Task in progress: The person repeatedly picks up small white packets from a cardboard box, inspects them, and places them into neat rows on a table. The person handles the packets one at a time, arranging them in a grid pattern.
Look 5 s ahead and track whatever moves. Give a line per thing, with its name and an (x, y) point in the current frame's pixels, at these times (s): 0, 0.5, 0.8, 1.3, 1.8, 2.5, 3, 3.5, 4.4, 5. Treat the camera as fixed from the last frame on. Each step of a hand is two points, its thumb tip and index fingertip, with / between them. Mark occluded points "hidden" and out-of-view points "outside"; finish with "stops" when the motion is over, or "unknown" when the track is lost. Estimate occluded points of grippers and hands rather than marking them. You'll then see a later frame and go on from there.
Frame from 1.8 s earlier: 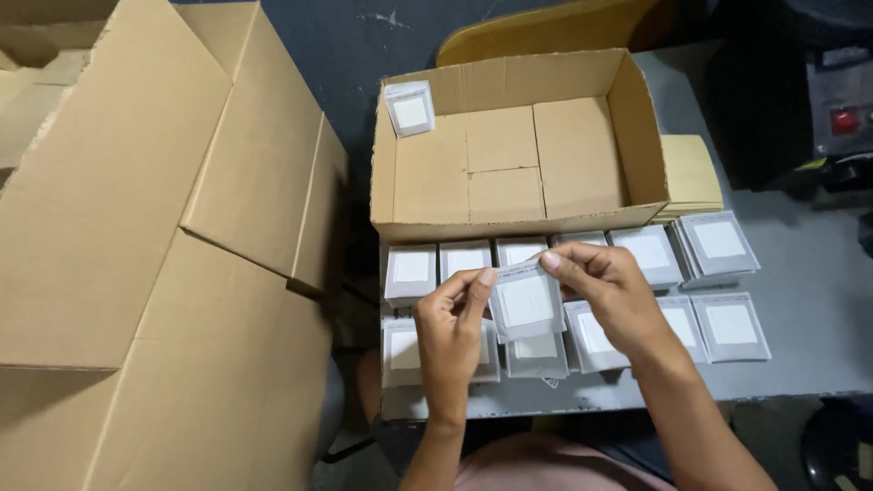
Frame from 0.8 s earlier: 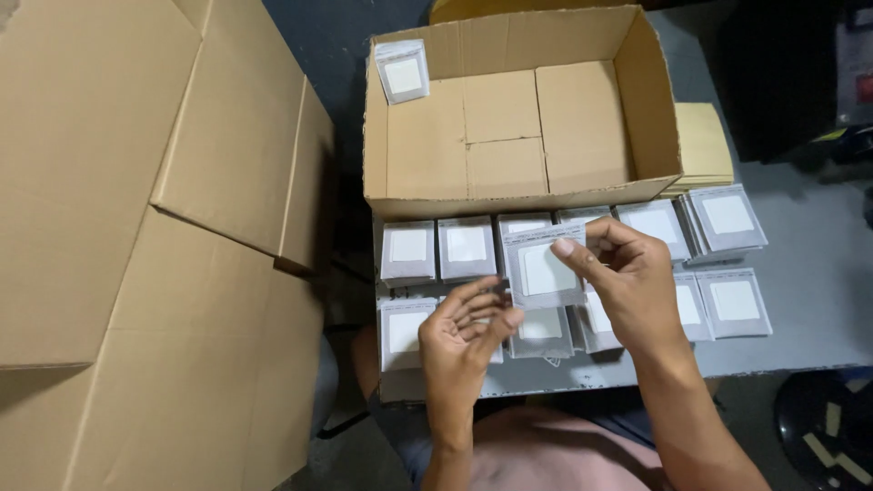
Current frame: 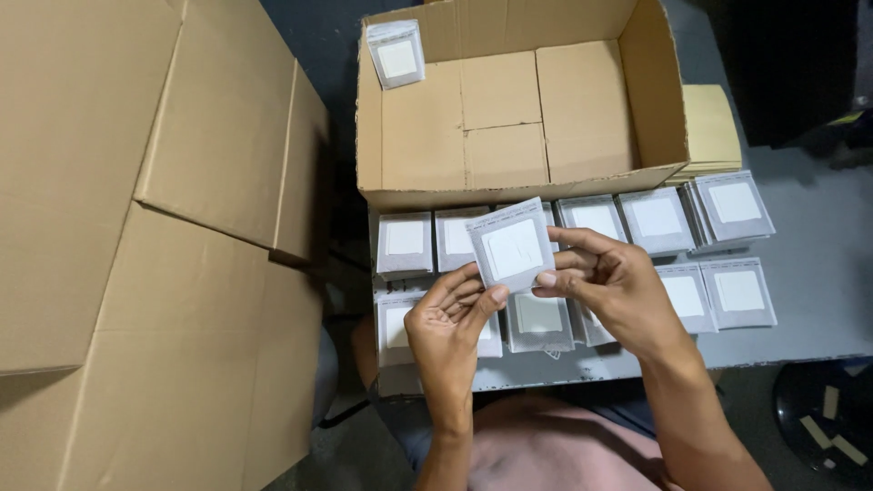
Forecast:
small white packet: (514, 248) (541, 291) (534, 292) (538, 304) (537, 315) (537, 307) (536, 311) (537, 304) (547, 315) (537, 310)
left hand: (505, 290)/(482, 264) (483, 280)/(489, 254) (524, 296)/(480, 249) (522, 282)/(520, 278) (524, 282)/(522, 283) (514, 275)/(513, 279) (514, 277)/(514, 280) (518, 283)/(511, 283) (534, 299)/(523, 295) (520, 294)/(516, 292)
right hand: (546, 282)/(541, 231) (530, 295)/(540, 287) (569, 255)/(549, 228) (535, 280)/(536, 239) (532, 285)/(530, 245) (541, 274)/(537, 234) (527, 283)/(526, 237) (533, 277)/(532, 236) (531, 281)/(535, 235) (534, 286)/(539, 236)

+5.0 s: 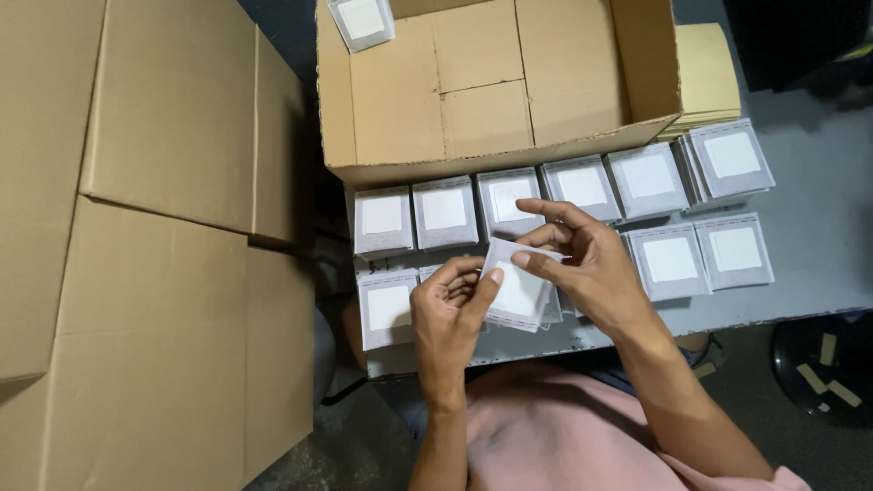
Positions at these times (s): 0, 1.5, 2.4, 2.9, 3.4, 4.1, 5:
small white packet: (518, 286) (521, 254) (681, 258) (674, 260) stops
left hand: (499, 270)/(496, 267) (510, 279)/(490, 259) (556, 291)/(546, 266) (555, 293)/(541, 267) (537, 290)/(530, 271) (390, 122)/(379, 110) (308, 2)/outside
right hand: (514, 261)/(518, 206) (528, 269)/(530, 244) (707, 261)/(716, 228) (694, 267)/(704, 244) (708, 247)/(713, 237) (548, 135)/(536, 111) (397, 12)/outside

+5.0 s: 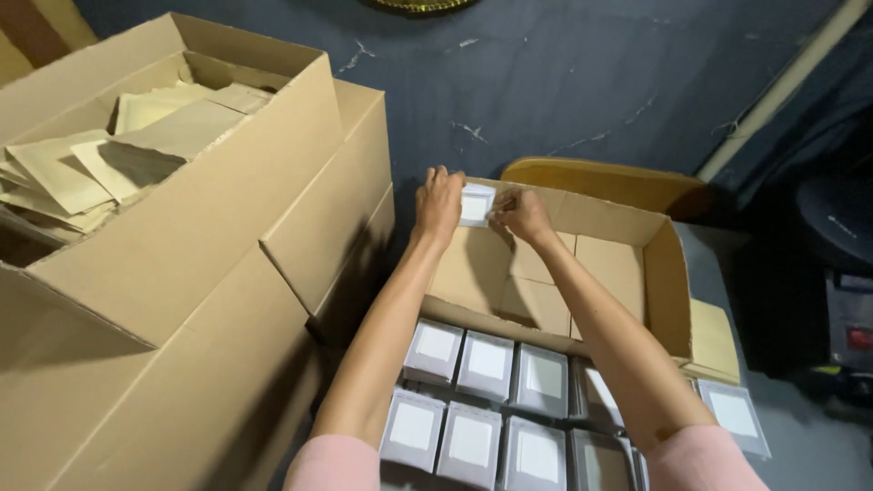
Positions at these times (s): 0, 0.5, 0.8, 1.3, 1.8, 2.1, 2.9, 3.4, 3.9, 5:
small white packet: (473, 207) (474, 211) (474, 212) (477, 199) (519, 310) (531, 385) (537, 396) (522, 403) (532, 414) (541, 455)
left hand: (452, 192)/(461, 189) (456, 194)/(457, 199) (456, 194)/(457, 201) (448, 203)/(448, 184) (498, 313)/(494, 312) (520, 364)/(514, 365) (535, 422)/(518, 398) (519, 432)/(502, 404) (523, 440)/(504, 404) (530, 451)/(522, 405)
right hand: (500, 216)/(498, 202) (487, 212)/(490, 204) (481, 215)/(491, 199) (499, 201)/(504, 180) (540, 316)/(543, 298) (534, 380)/(538, 367) (550, 424)/(556, 405) (565, 429)/(568, 412) (541, 433)/(550, 404) (541, 433)/(556, 403)

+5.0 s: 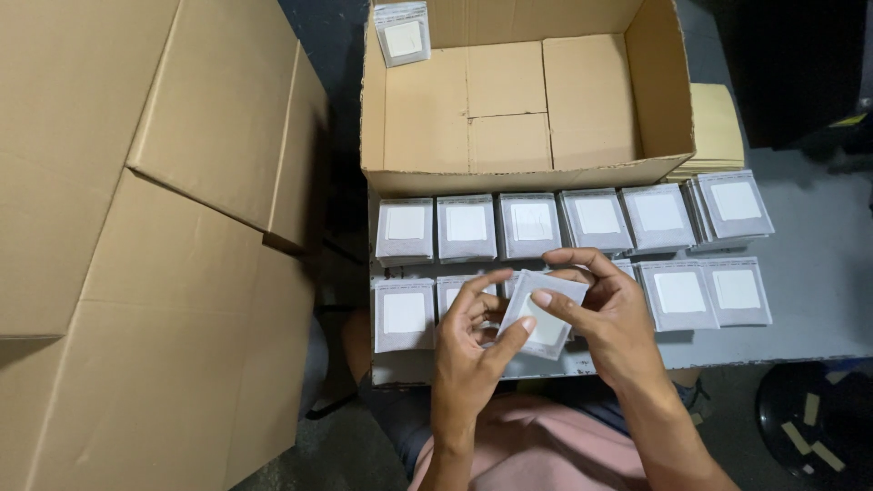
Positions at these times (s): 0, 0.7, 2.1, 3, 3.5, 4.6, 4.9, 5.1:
small white packet: (542, 315) (529, 320) (531, 299) (705, 289) (688, 292) (682, 298) stops
left hand: (528, 320)/(511, 273) (514, 295)/(508, 288) (520, 309)/(469, 263) (573, 320)/(568, 290) (574, 322)/(570, 292) (521, 280)/(506, 254) (440, 173)/(426, 150) (400, 124)/(390, 103)
right hand: (537, 297)/(549, 259) (546, 286)/(553, 250) (591, 295)/(589, 280) (728, 303)/(749, 279) (703, 303)/(727, 280) (690, 272)/(701, 250) (622, 229)/(629, 203) (566, 171)/(565, 138)

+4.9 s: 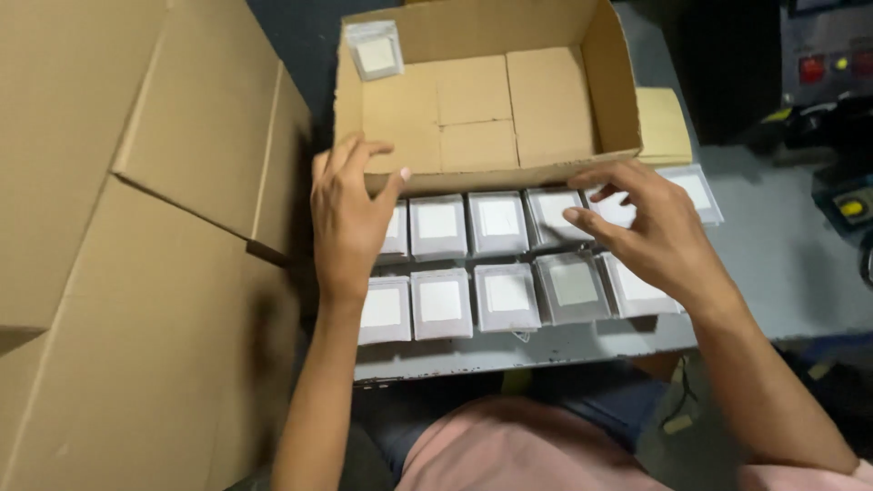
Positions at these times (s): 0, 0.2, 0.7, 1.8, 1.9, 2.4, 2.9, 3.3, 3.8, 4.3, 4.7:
small white packet: (377, 53) (377, 53) (377, 53) (378, 44) (376, 43) (307, 44) (414, 206) (461, 258) (503, 252) (461, 248) (475, 265)
left hand: (403, 171)/(390, 151) (370, 131)/(360, 113) (349, 68)/(352, 64) (344, 22)/(349, 22) (344, 22)/(346, 23) (265, 37)/(269, 38) (373, 179)/(375, 175) (414, 231)/(439, 244) (470, 283)/(454, 261) (456, 276)/(439, 260) (446, 285)/(455, 281)
right hand: (565, 213)/(573, 192) (517, 165)/(515, 137) (435, 86)/(429, 72) (403, 60)/(403, 46) (403, 55)/(403, 44) (408, 60)/(402, 50) (402, 187)/(408, 170) (483, 216)/(476, 231) (514, 223)/(523, 236) (490, 263)/(482, 251) (484, 289)/(488, 263)

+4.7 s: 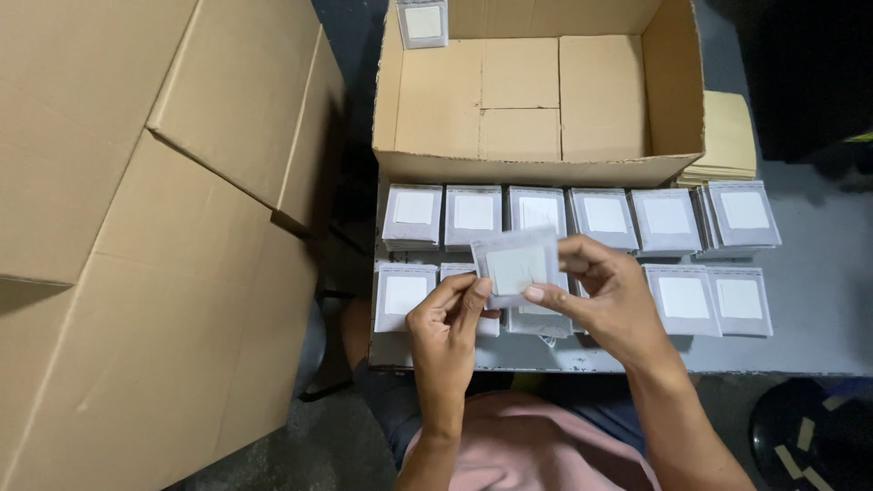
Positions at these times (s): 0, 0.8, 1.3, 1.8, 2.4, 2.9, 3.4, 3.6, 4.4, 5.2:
small white packet: (518, 267) (533, 308) (532, 315) (531, 290) (525, 292) (531, 302) (553, 292) (592, 293) (770, 295) (766, 296)
left hand: (487, 287)/(495, 282) (516, 289)/(512, 279) (518, 292)/(515, 292) (528, 303)/(504, 273) (515, 302)/(480, 256) (520, 306)/(490, 258) (544, 309)/(508, 263) (566, 314)/(529, 265) (581, 316)/(570, 291) (582, 323)/(573, 298)
right hand: (527, 295)/(532, 266) (540, 281)/(546, 248) (540, 279)/(534, 244) (546, 275)/(552, 233) (555, 279)/(569, 227) (564, 289)/(583, 237) (572, 312)/(577, 268) (602, 309)/(616, 267) (778, 312)/(804, 295) (766, 320)/(792, 305)

